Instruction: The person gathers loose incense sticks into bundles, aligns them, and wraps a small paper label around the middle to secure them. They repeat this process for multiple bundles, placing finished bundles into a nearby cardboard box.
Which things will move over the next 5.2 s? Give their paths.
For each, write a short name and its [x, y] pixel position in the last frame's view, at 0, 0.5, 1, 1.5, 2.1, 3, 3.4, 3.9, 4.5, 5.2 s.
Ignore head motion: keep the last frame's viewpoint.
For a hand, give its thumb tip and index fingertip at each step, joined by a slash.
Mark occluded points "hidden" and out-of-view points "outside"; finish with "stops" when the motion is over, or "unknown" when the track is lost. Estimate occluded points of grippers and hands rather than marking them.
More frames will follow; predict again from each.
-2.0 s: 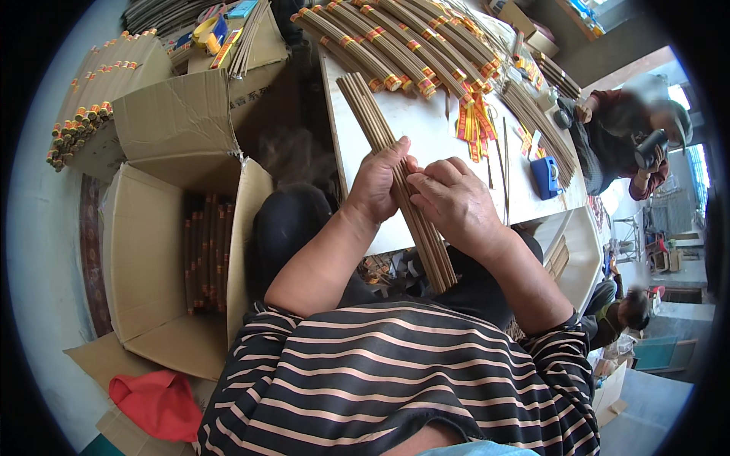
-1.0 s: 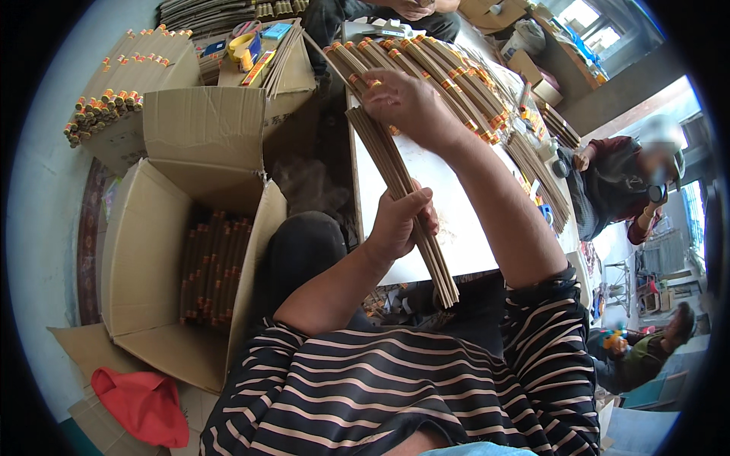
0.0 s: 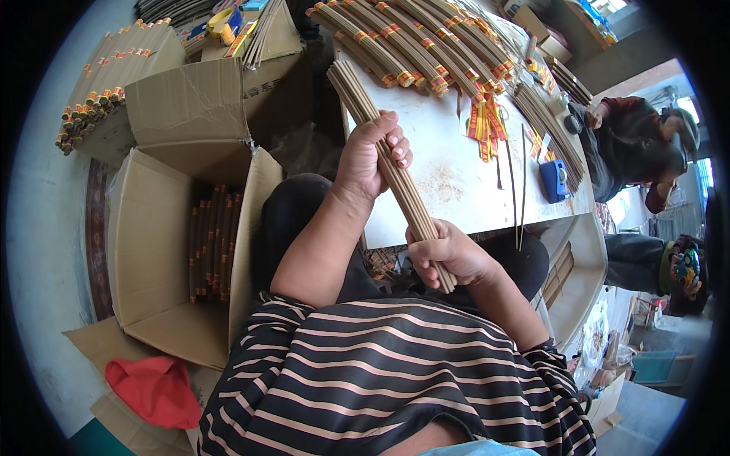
left hand: [393, 114]/[391, 124] [394, 117]/[390, 128] [393, 113]/[387, 128] [395, 116]/[386, 133] [405, 118]/[397, 134] [403, 121]/[396, 133] [400, 124]/[393, 135] [410, 124]/[402, 141] [416, 133]/[407, 148] [411, 129]/[403, 145]
right hand: [414, 249]/[413, 245] [412, 237]/[419, 235] [404, 257]/[405, 252] [411, 259]/[411, 257] [402, 250]/[406, 245] [411, 254]/[415, 253] [406, 246]/[409, 241] [399, 247]/[407, 242] [407, 247]/[414, 238] [419, 209]/[424, 199]

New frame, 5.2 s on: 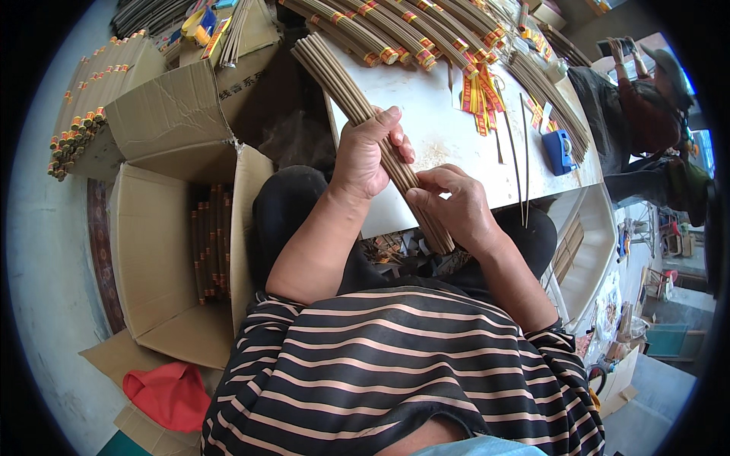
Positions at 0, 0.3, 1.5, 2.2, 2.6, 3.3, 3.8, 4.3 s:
bundle of brown incense sticks: [386, 148] [386, 145] [386, 149] [376, 149] [379, 140] [384, 141] [370, 141] [377, 144]
thin brown incense stick: hidden [392, 148] [523, 153] [515, 147] [515, 147] [515, 147] hidden hidden
thin brown incense stick: hidden hidden hidden hidden hidden [391, 147] [521, 171] [528, 153]
left hand: [394, 108]/[388, 127] [396, 109]/[400, 123] [391, 105]/[379, 123] [368, 92]/[367, 115] [378, 98]/[382, 122] [386, 101]/[393, 119] [368, 92]/[366, 116] [371, 91]/[366, 118]
right hand: [412, 193]/[418, 181] [423, 189]/[427, 184] [529, 159]/[537, 157] [400, 204]/[408, 201] [406, 188]/[414, 166] [417, 184]/[422, 183] [521, 194]/[521, 199] [534, 163]/[539, 168]

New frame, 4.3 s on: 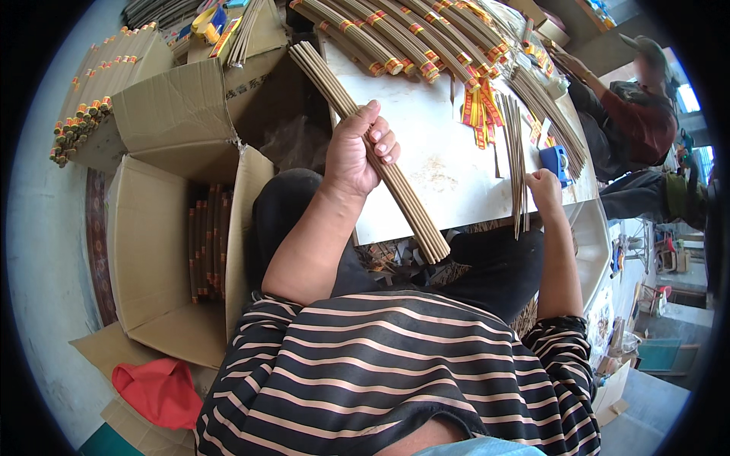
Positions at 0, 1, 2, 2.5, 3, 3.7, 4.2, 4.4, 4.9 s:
bundle of brown incense sticks: [375, 153] [374, 146] [379, 144] [351, 135] [367, 141] [357, 150] [443, 117] [467, 112] [470, 124]
few brown incense sticks: hidden hidden [388, 155] [468, 164] [517, 167] [512, 164] hidden hidden hidden
left hand: [372, 101]/[366, 127] [375, 103]/[378, 128] [380, 105]/[386, 125] [341, 92]/[349, 113] [367, 100]/[361, 124] [327, 89]/[328, 116] [507, 115]/[483, 120] [531, 123]/[513, 129] [520, 143]/[502, 136]
right hand: [529, 175]/[534, 180] [391, 200]/[404, 187] [409, 198]/[417, 194] [497, 231]/[503, 229] [518, 183]/[522, 189] [409, 202]/[422, 199] [416, 177]/[428, 167] [417, 158]/[422, 145] [421, 157]/[423, 143]

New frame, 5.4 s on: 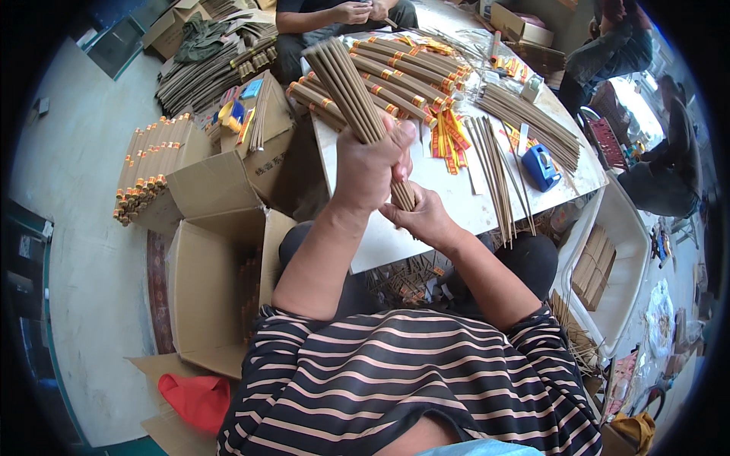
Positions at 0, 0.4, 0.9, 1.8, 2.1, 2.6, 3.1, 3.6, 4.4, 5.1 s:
bundle of brown incense sticks: [380, 148] [396, 159] [450, 238] [389, 224] [379, 213] [385, 211] [379, 203] [404, 208] [403, 251] [415, 258]
red and yellow paper label: hidden hidden hidden hidden hidden hidden [457, 143] [427, 188] [436, 265] [416, 257]
left hand: [412, 127]/[391, 143] [436, 166]/[418, 178] [454, 272]/[449, 267] [406, 248]/[398, 248] [398, 235]/[390, 237] [403, 236]/[394, 239] [397, 228]/[391, 231] [427, 229]/[423, 222] [422, 276]/[414, 269] [429, 273]/[424, 265]
right hand: [383, 210]/[391, 208] [384, 240]/[388, 226] [474, 180]/[474, 193] [483, 147]/[487, 149] [466, 182]/[480, 179] [470, 181]/[481, 181] [462, 146]/[470, 150] [432, 215]/[430, 217] [440, 264]/[445, 266] [422, 255]/[432, 263]

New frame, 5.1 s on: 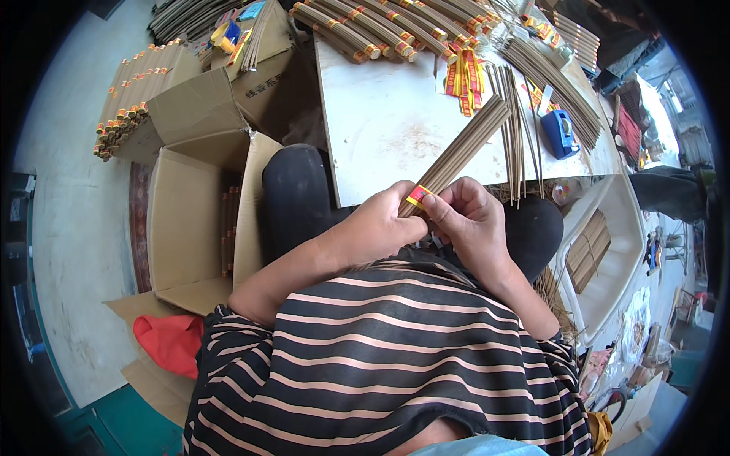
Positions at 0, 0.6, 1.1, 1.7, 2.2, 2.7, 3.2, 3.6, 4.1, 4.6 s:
bundle of brown incense sticks: [417, 198] [424, 194] [425, 194] [432, 197] [434, 196] [438, 195] [443, 216] [442, 212] [431, 201] [436, 204]
red and yellow paper label: [419, 197] [424, 200] [428, 199] [430, 206] [434, 201] [436, 203] [434, 233] [429, 226] [423, 214] [432, 217]
left hand: [432, 219]/[425, 209] [413, 182]/[426, 217] [419, 187]/[431, 217] [419, 189]/[430, 221] [429, 197]/[424, 183] [434, 199]/[431, 171] [432, 208]/[440, 203] [425, 203]/[432, 235] [420, 191]/[411, 237] [430, 199]/[426, 237]
right hand: [427, 197]/[436, 208] [429, 202]/[436, 210] [429, 204]/[436, 212] [434, 208]/[441, 212] [436, 210]/[436, 218] [442, 210]/[426, 205] [441, 235]/[423, 214] [438, 243]/[416, 214] [431, 210]/[427, 192] [439, 201]/[441, 198]

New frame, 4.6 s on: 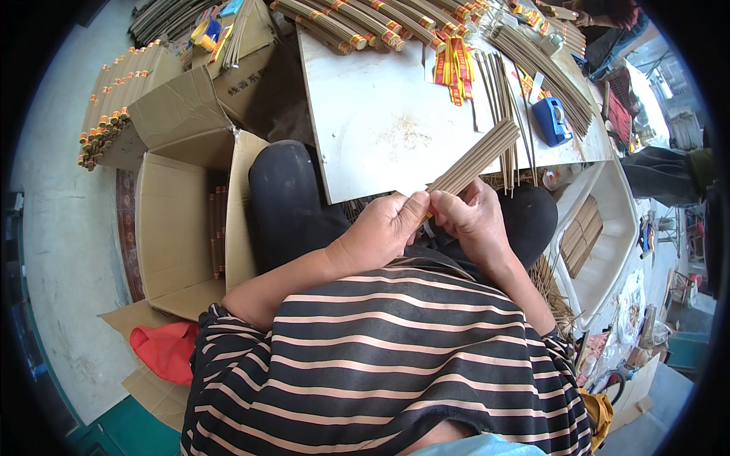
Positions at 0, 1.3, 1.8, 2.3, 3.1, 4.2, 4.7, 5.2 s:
bundle of brown incense sticks: [431, 198] [427, 176] [427, 172] [425, 174] [422, 174] [438, 159] [437, 154] [432, 155]
red and yellow paper label: [428, 212] [427, 200] [419, 186] [415, 187] [414, 186] [429, 171] [428, 167] [424, 168]
left hand: [425, 194]/[422, 232] [416, 207]/[415, 151] [421, 207]/[416, 148] [417, 209]/[427, 158] [415, 184]/[425, 189] [435, 166]/[433, 180] [430, 162]/[430, 179] [429, 163]/[426, 177]
right hand: [434, 195]/[436, 192] [425, 175]/[426, 174] [427, 189]/[425, 163] [429, 193]/[427, 155] [419, 203]/[443, 176] [544, 139]/[552, 135] [544, 132]/[545, 138] [547, 142]/[546, 144]

